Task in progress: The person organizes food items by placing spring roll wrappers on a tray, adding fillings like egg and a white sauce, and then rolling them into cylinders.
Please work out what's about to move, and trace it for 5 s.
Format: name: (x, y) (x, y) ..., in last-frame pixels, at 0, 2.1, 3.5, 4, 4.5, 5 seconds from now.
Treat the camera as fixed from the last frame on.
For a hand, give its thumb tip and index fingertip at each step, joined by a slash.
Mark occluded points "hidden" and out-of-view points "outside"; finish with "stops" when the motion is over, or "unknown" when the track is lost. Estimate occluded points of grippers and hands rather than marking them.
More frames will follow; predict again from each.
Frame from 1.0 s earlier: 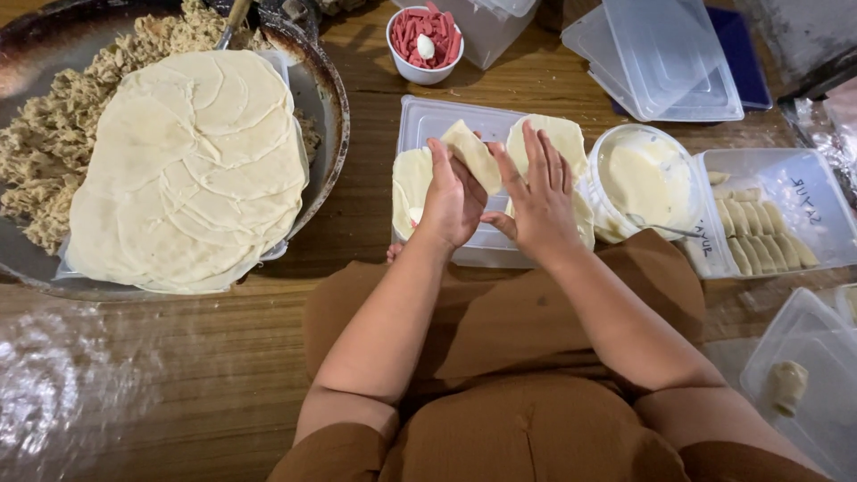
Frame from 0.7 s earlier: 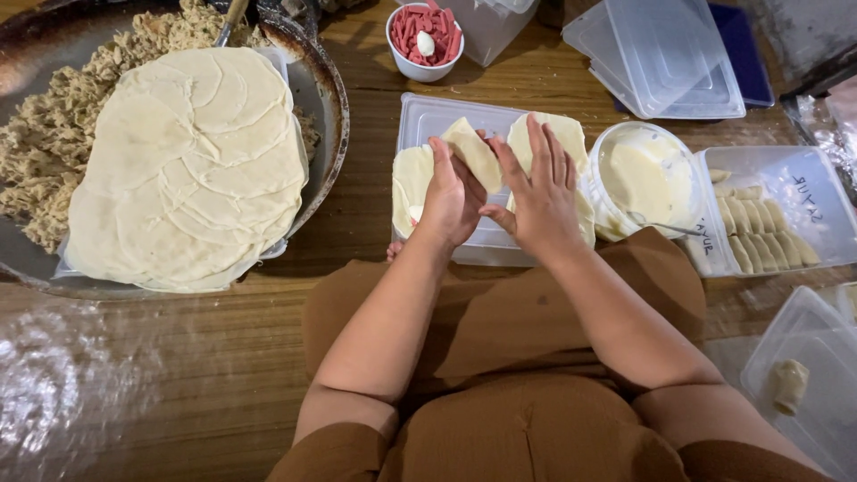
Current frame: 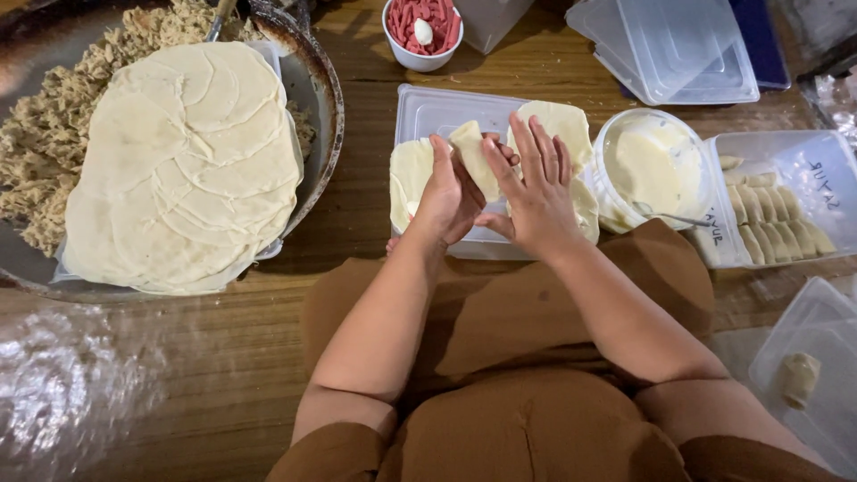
pale filled spring roll: (475, 159) (799, 204) hidden hidden hidden hidden
spring roll wrapper with egg and sauce filling: (410, 182) (410, 182) (434, 187) (430, 178) (430, 172) (423, 176)
left hand: (428, 137)/(494, 131) (325, 146)/(322, 127) (401, 236)/(400, 222) (407, 216)/(402, 212) (402, 205)/(394, 200) (391, 193)/(386, 196)
right hand: (475, 228)/(487, 139) (772, 201)/(775, 191) (445, 230)/(451, 227) (445, 192)/(444, 190) (416, 203)/(414, 201) (434, 200)/(424, 185)

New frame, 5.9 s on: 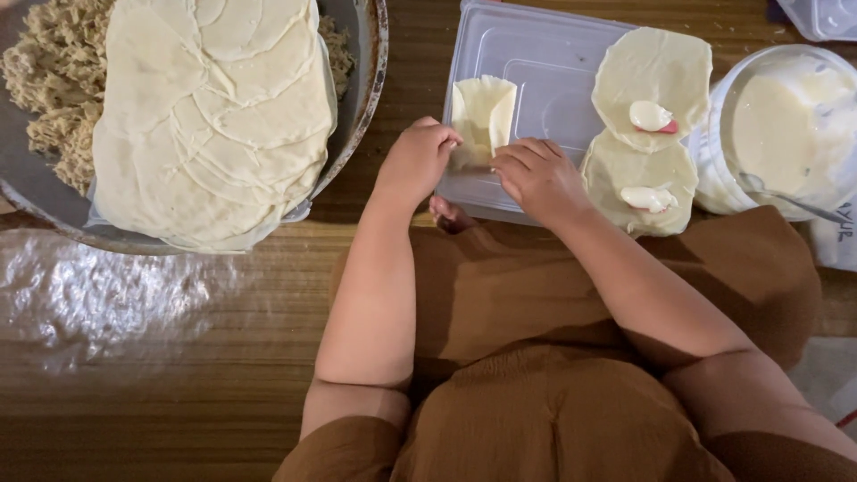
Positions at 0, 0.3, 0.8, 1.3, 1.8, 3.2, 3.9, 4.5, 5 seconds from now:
spring roll wrapper with egg and sauce filling: (482, 123) (482, 124) (482, 127) (483, 124) (482, 112) (492, 73) (494, 69) (495, 70) (593, 137)
left hand: (454, 147)/(459, 148) (456, 162)/(462, 149) (467, 172)/(465, 152) (463, 156)/(460, 139) (459, 145)/(458, 129) (462, 78)/(473, 60) (415, 49)/(513, 29) (413, 51)/(512, 31) (492, 89)/(611, 113)
right hand: (499, 165)/(496, 166) (502, 162)/(497, 146) (500, 158)/(498, 138) (494, 169)/(498, 147) (502, 146)/(502, 134) (515, 90)/(510, 60) (505, 126)/(515, 22) (507, 149)/(524, 39) (597, 172)/(599, 131)

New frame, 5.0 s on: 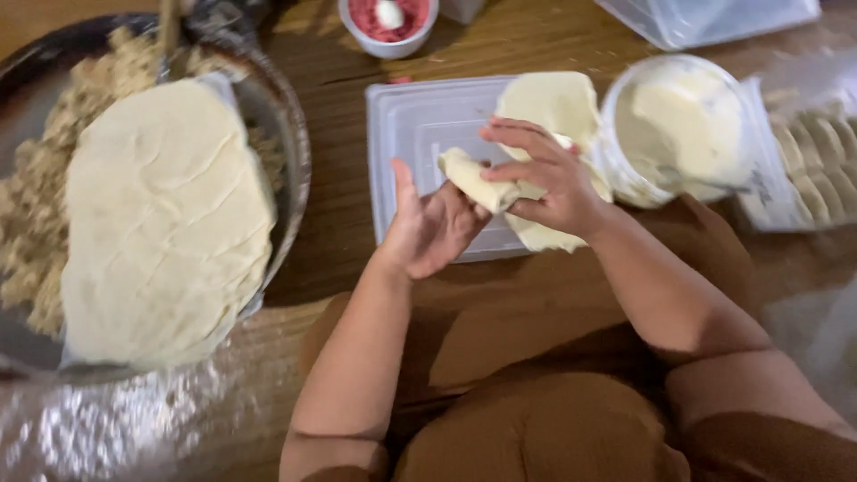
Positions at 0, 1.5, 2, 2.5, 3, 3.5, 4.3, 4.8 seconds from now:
spring roll wrapper with egg and sauce filling: (478, 181) outside outside hidden hidden hidden hidden hidden
clear plastic box of rolls labeled SAYUR: (803, 150) (803, 150) (803, 150) (803, 150) (833, 162) (817, 160) (798, 154) (798, 154)
left hand: (381, 166)/(485, 159) (453, 196)/(423, 166) (441, 181)/(418, 165) (396, 191)/(370, 186) (378, 190)/(363, 186) (380, 187)/(349, 179) (377, 171)/(352, 167) (377, 168)/(351, 164)
right hand: (487, 210)/(476, 177) outside outside outside (766, 150)/(760, 186) (777, 163)/(802, 167) (624, 101)/(608, 79) (610, 93)/(597, 74)

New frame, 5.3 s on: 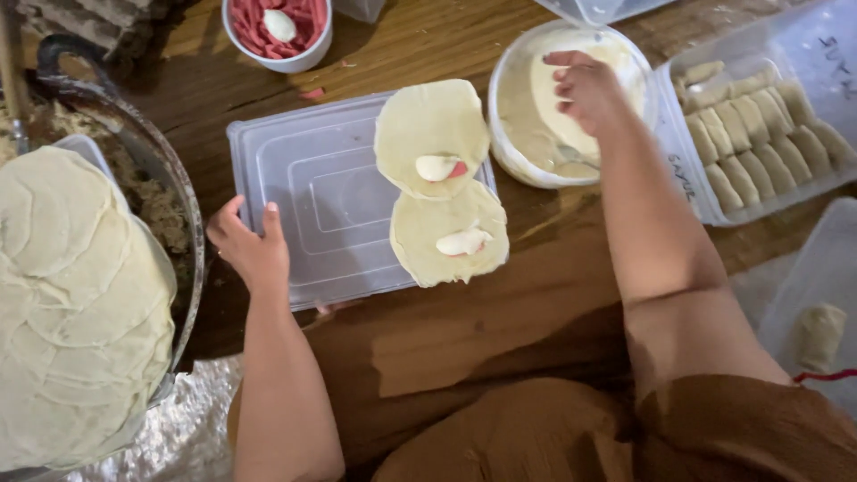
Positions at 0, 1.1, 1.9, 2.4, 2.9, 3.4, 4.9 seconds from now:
spring roll wrapper with egg and sauce filling: (431, 139) (431, 139) (430, 122) (429, 121) (438, 120) (441, 119) (429, 117)
left hand: (266, 206)/(242, 202) (374, 184)/(358, 172) (407, 162)/(402, 160) (393, 171)/(382, 155) (416, 163)/(416, 164) (436, 183)/(433, 154) (462, 181)/(449, 146)
right hand: (571, 91)/(552, 63) (571, 89)/(567, 80) (481, 140)/(480, 136) (428, 162)/(419, 159) (500, 158)/(494, 139) (478, 144)/(480, 140) (450, 93)/(454, 81)

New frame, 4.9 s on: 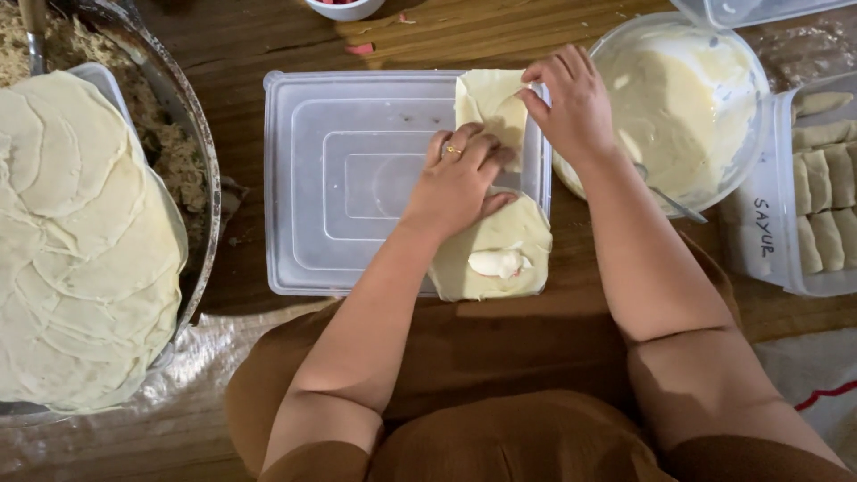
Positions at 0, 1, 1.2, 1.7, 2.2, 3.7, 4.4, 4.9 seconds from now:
spring roll wrapper with egg and sauce filling: (490, 114) (491, 120) (496, 116) (498, 94) (495, 90) (508, 54) (507, 183) (543, 260)
left hand: (513, 199)/(507, 156) (475, 161)/(470, 136) (479, 142)/(471, 123) (469, 103)/(467, 86) (462, 111)/(476, 82) (477, 84)/(484, 51) (395, 179)/(546, 135) (423, 273)/(575, 230)
right hand: (521, 92)/(530, 80) (510, 168)/(515, 136) (514, 141)/(515, 125) (526, 106)/(522, 96) (521, 110)/(512, 82) (533, 60)/(537, 12) (583, 390)/(575, 200) (603, 457)/(700, 314)

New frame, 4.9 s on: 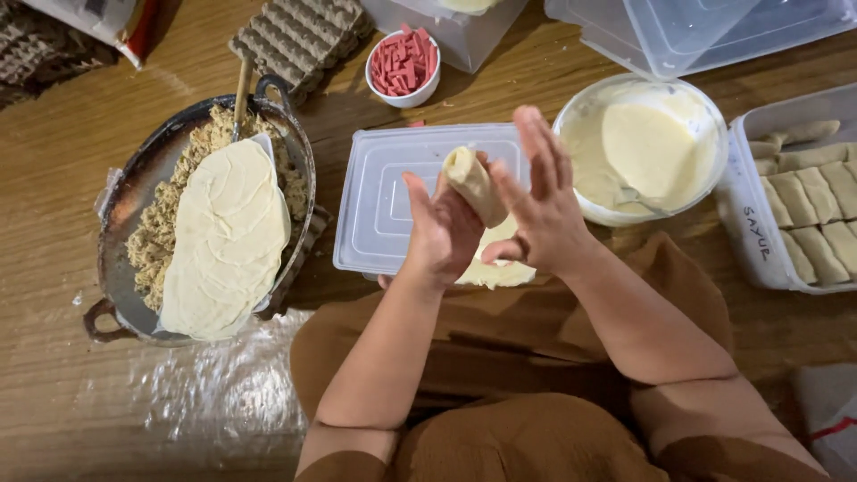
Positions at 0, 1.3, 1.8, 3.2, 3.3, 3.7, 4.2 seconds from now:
spring roll wrapper with egg and sauce filling: (475, 186) outside outside hidden hidden hidden hidden
spring roll wrapper with ragged edge and filling: (497, 262) (497, 262) (497, 262) (496, 241) (495, 242) (492, 231) (486, 229)
left hand: (396, 176)/(481, 158) (418, 223)/(456, 227) (349, 222)/(379, 216) (472, 286)/(467, 273) (470, 287)/(467, 277) (465, 254)/(459, 254) (454, 269)/(448, 266)
right hand: (479, 259)/(491, 148) (855, 132)/outside outside (516, 295)/(520, 280) (518, 297)/(519, 282) (510, 246)/(510, 244) (479, 267)/(472, 263)

